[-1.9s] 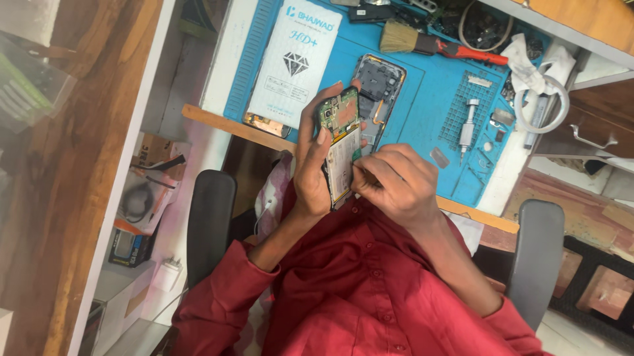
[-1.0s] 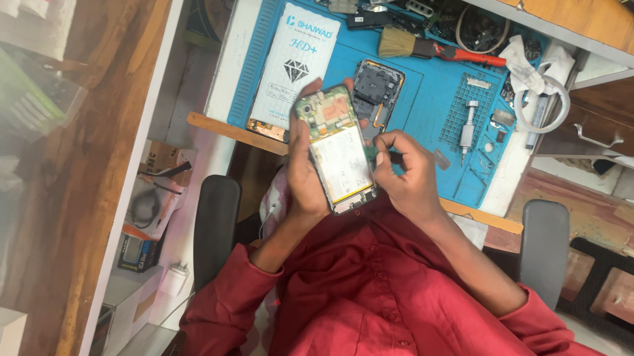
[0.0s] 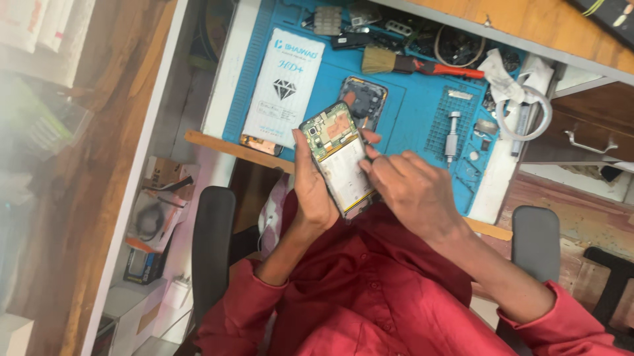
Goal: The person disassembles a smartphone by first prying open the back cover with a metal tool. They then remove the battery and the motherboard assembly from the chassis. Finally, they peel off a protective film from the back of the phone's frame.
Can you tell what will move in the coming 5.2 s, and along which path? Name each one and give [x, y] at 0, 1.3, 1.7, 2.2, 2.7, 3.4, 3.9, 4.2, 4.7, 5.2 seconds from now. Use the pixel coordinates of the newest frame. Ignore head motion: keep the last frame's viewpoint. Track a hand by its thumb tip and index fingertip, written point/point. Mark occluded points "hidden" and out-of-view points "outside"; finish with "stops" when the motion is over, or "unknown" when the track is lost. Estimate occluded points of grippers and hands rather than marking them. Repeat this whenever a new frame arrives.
smartphone chassis with motherboard: [340, 160] [366, 146] [390, 149] [393, 154] [389, 165] [370, 155] [372, 163] [368, 157] [367, 152] [365, 162]
white phone battery: [347, 175] [412, 121] [422, 127] stops
left hand: [289, 131]/[345, 102] [300, 104]/[374, 70] [360, 146]/[394, 89] [357, 156]/[400, 112] [337, 136]/[389, 103] [321, 129]/[372, 95] [320, 123]/[383, 97] [325, 119]/[377, 96] [333, 135]/[373, 100] [322, 133]/[374, 108]
right hand: [365, 167]/[384, 177] [424, 138]/[426, 115] [405, 188]/[416, 171] [382, 193]/[389, 191] [412, 181]/[407, 192] [372, 212]/[383, 203] [394, 202]/[401, 206] [380, 206]/[387, 200] [366, 202]/[369, 176] [387, 195]/[380, 166]

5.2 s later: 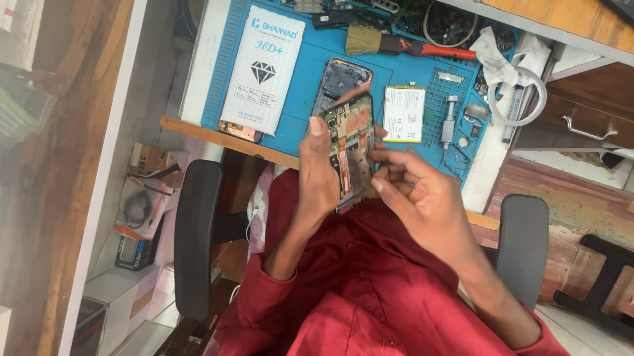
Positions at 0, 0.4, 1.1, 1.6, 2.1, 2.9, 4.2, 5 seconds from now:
smartphone chassis with motherboard: [352, 151] [351, 150] [359, 159] [354, 157] [356, 157] [362, 161] [357, 153] [364, 154]
left hand: [305, 120]/[363, 93] [305, 117]/[357, 90] [330, 130]/[368, 102] [311, 118]/[358, 95] [365, 140]/[351, 87] [386, 174]/[368, 108] [375, 146]/[355, 95] [378, 129]/[368, 111]
right hand: [377, 185]/[370, 155] [368, 190]/[359, 167] [382, 194]/[378, 164] [378, 185]/[365, 156] [383, 174]/[371, 152] [387, 178]/[375, 171] [383, 168]/[374, 159] [385, 165]/[372, 159]

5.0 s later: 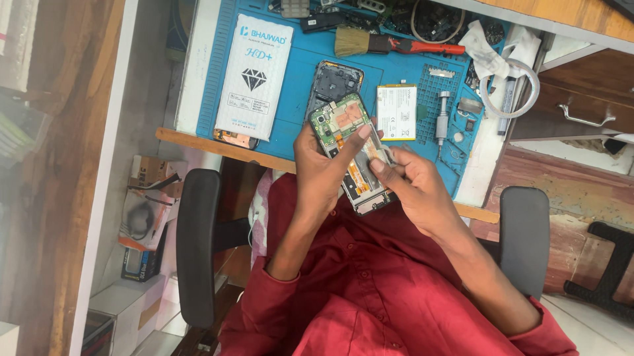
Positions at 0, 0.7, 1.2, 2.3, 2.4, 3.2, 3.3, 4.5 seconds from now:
smartphone chassis with motherboard: [356, 153] [373, 150] [371, 151] [392, 141] [396, 137] [333, 129] [339, 129] [389, 103]
yellow-backed display panel: hidden hidden hidden hidden hidden hidden [327, 137] [344, 138]
left hand: [367, 128]/[356, 111] [352, 127]/[339, 98] [355, 136]/[350, 125] [385, 219]/[377, 208] [374, 215]/[366, 203] [342, 157]/[302, 74] [349, 154]/[301, 75] [361, 157]/[310, 74]
right hand: [377, 164]/[365, 158] [394, 153]/[375, 143] [384, 159]/[377, 160] [410, 147]/[396, 137] [414, 146]/[399, 136] [378, 215]/[392, 164] [366, 206]/[378, 162] [444, 147]/[426, 139]

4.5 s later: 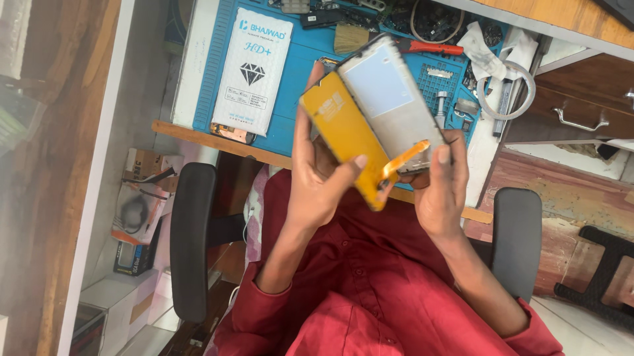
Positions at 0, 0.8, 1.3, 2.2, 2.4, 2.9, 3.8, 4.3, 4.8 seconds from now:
smartphone chassis with motherboard: [392, 104] [422, 108] [427, 132] [354, 103] [365, 106] [440, 175] [390, 153] [370, 148] [353, 124]
yellow-backed display panel: [347, 138] [342, 140] [345, 162] [369, 178] [371, 178] [491, 220] hidden hidden hidden
left hand: [363, 158]/[315, 72] [344, 152]/[310, 84] [389, 180]/[344, 111] [334, 139]/[373, 138] [342, 142]/[381, 149] [433, 178]/[461, 191] [394, 139]/[371, 87] [371, 135]/[350, 96] [311, 112]/[326, 67]
right hand: [446, 150]/[428, 141] [454, 148]/[463, 135] [460, 180]/[486, 159] [404, 167]/[399, 154] [434, 167]/[433, 168] [540, 223]/[535, 204] [566, 211]/[558, 205] [547, 178]/[542, 171] [449, 164]/[454, 149]

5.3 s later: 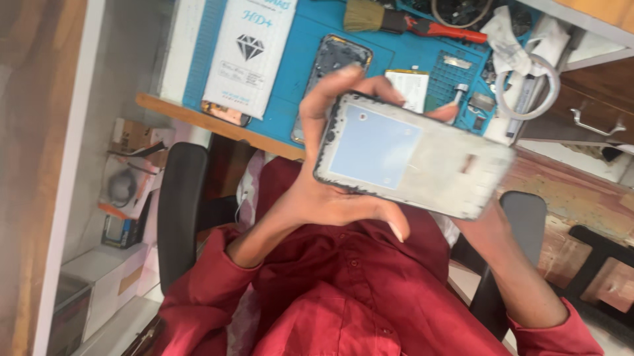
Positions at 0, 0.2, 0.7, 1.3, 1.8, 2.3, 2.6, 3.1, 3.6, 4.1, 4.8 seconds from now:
smartphone chassis with motherboard: [413, 155] [422, 159] [419, 157] [438, 166] [428, 162] [425, 160] [426, 157] [442, 171] [445, 172] [443, 168] [442, 167]
small flat metal pry blade: hidden hidden hidden [446, 173] [410, 169] [400, 166] [397, 165] hidden hidden hidden hidden
left hand: [398, 237]/[350, 75] [403, 239]/[356, 117] [434, 224]/[356, 77] [453, 218]/[414, 93] [456, 223]/[431, 96] [451, 213]/[436, 121] [455, 204]/[433, 128] [445, 207]/[418, 158] [446, 214]/[412, 163] [454, 211]/[415, 156] [446, 202]/[412, 157]
right hand: [427, 181]/[437, 151] [430, 196]/[450, 157] [478, 151]/[485, 137] [453, 178]/[471, 158] [421, 180]/[429, 159] [411, 177]/[419, 154] [404, 178]/[413, 158] [396, 194]/[404, 175] [396, 204]/[400, 187] [402, 191]/[411, 170] [396, 194]/[406, 174]

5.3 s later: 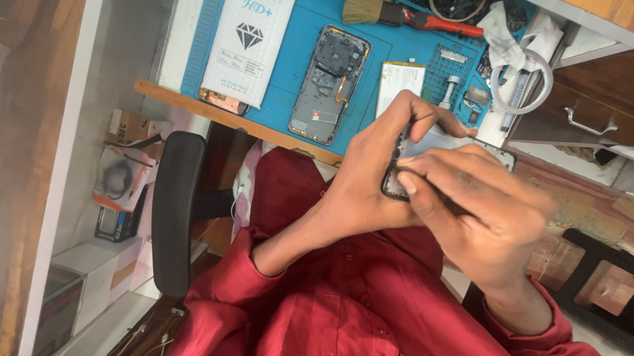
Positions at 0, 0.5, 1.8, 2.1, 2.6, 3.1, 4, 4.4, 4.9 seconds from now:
smartphone chassis with motherboard: [446, 153] [438, 152] [398, 167] [416, 200] [419, 188] [414, 191] [406, 191] [404, 192] [395, 192]
small flat metal pry blade: hidden hidden hidden hidden [446, 122] [435, 121] [433, 120] [429, 121] [399, 141]
left hand: [452, 194]/[417, 141] [442, 191]/[414, 139] [429, 217]/[413, 144] [426, 239]/[416, 152] [407, 129]/[445, 95] [384, 124]/[453, 100] [395, 124]/[455, 109] [392, 129]/[446, 132] [380, 126]/[431, 144]
right hand: [406, 175]/[417, 156] [400, 186]/[408, 166] [394, 190]/[395, 169] [404, 199]/[399, 182] [444, 134]/[461, 112] [432, 132]/[452, 114] [431, 129]/[451, 115] [427, 131]/[443, 118] [403, 147]/[411, 130]

